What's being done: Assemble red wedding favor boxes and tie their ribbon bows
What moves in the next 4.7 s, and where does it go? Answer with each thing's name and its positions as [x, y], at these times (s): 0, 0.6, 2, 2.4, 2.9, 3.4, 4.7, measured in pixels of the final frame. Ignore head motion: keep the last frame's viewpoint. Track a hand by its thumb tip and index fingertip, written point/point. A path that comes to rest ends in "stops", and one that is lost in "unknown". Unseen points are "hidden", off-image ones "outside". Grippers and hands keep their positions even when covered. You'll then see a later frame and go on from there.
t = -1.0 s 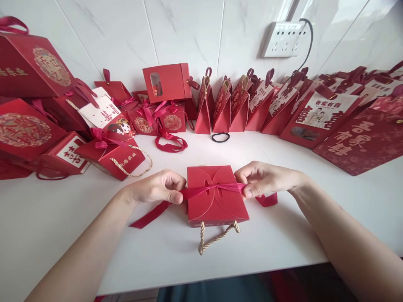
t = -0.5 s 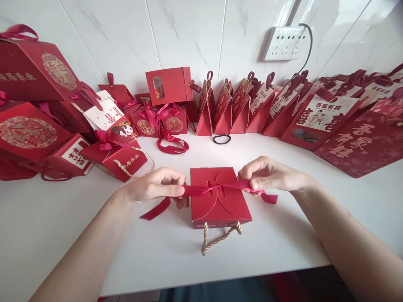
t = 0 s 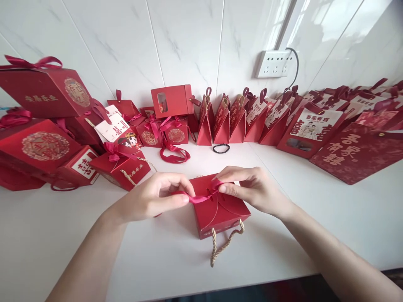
red favor box with gold rope handles: [219, 207] [220, 212] [227, 204] stops
red satin ribbon: [210, 194] [209, 185] [219, 178] [219, 180] [224, 183] [222, 184] [223, 186]
left hand: [190, 199]/[190, 200] [202, 187]/[192, 194] [219, 175]/[216, 171] [218, 185]/[218, 190] [223, 177]/[225, 191] [220, 180]/[225, 193] [214, 181]/[209, 193]
right hand: [218, 188]/[213, 191] [213, 182]/[211, 175] [223, 178]/[225, 173] [224, 176]/[231, 179] [227, 176]/[229, 178] [226, 190]/[225, 188] [241, 181]/[236, 188]

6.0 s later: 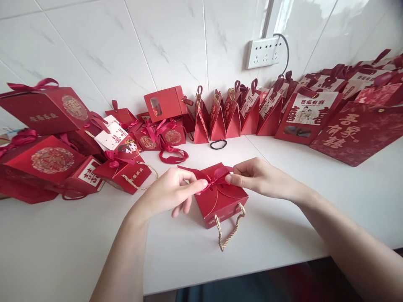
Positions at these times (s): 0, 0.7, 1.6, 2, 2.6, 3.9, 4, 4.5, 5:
red favor box with gold rope handles: [220, 199] [221, 191] [223, 193] [224, 195] [225, 199] [215, 180] [215, 180] [209, 177] [203, 173]
red satin ribbon: [213, 180] [214, 174] [217, 175] [218, 180] [219, 182] [220, 164] [220, 164] [213, 162] [198, 160]
left hand: [206, 182]/[193, 198] [208, 176]/[198, 189] [208, 179]/[197, 190] [208, 183]/[196, 192] [207, 191]/[192, 194] [175, 155]/[164, 140] [187, 157]/[179, 142] [202, 179]/[188, 145] [185, 157]/[177, 149]
right hand: [222, 181]/[248, 186] [223, 171]/[242, 179] [229, 173]/[241, 180] [232, 174]/[247, 179] [234, 176]/[249, 177] [237, 149]/[244, 155] [237, 149]/[243, 155] [233, 151]/[233, 158] [229, 155]/[227, 169]

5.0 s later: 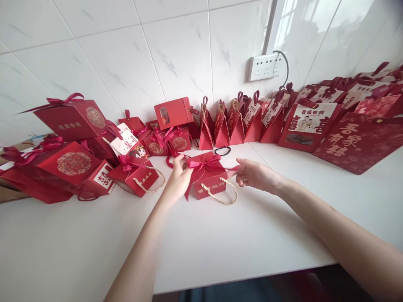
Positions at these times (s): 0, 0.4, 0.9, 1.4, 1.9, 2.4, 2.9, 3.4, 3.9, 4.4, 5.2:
red favor box with gold rope handles: [208, 177] [208, 177] [215, 173] [218, 163] [219, 164] [215, 171] [213, 167] [212, 168] [214, 168] [215, 170] [218, 169]
red satin ribbon: [204, 164] [206, 163] [214, 163] [218, 161] [217, 165] [215, 173] [217, 171] stops
left hand: [193, 161]/[185, 154] [187, 154]/[190, 159] [207, 167]/[202, 162] [207, 171]/[200, 182] [202, 200]/[199, 204] [216, 175]/[204, 150] [215, 172]/[200, 150] [215, 172]/[201, 151] [216, 173]/[202, 152] [218, 175]/[205, 153] [205, 165]/[202, 174]
right hand: [234, 161]/[232, 174] [225, 178]/[224, 160] [226, 185]/[225, 149] [232, 180]/[233, 141] [234, 181]/[231, 143] [233, 187]/[225, 147] [226, 178]/[240, 188] [231, 188]/[245, 191] [236, 164]/[246, 175] [231, 166]/[242, 178] [234, 165]/[245, 175]

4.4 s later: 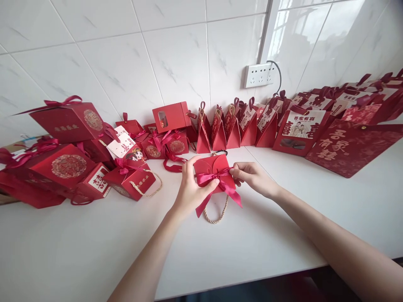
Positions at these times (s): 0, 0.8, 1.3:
left hand: [215, 179]/[202, 157] [202, 169]/[199, 177] [204, 169]/[200, 177]
right hand: [227, 170]/[238, 181] [231, 169]/[241, 179] [226, 194]/[227, 147]

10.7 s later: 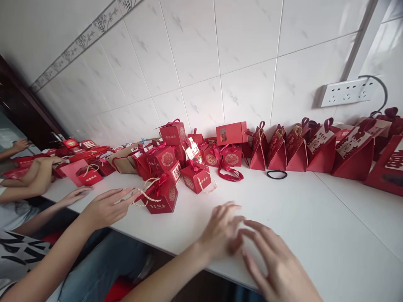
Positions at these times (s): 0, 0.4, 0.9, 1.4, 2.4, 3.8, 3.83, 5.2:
red favor box with gold rope handles and bow: [161, 195] [164, 194] [220, 208] [271, 196] [264, 183] [262, 184] [262, 185] [262, 179]
left hand: [194, 199]/[190, 183] [168, 189]/[149, 180] [219, 210]/[211, 190] [252, 174]/[249, 170] [261, 198]/[246, 168] [259, 199]/[249, 170] [259, 199]/[249, 170] [266, 196]/[265, 179]
right hand: [245, 246]/[240, 231] [263, 240]/[260, 240] [255, 242]/[254, 220] [290, 180]/[283, 185] [280, 187]/[276, 180] [283, 192]/[276, 180] [283, 192]/[276, 180] [264, 197]/[269, 213]

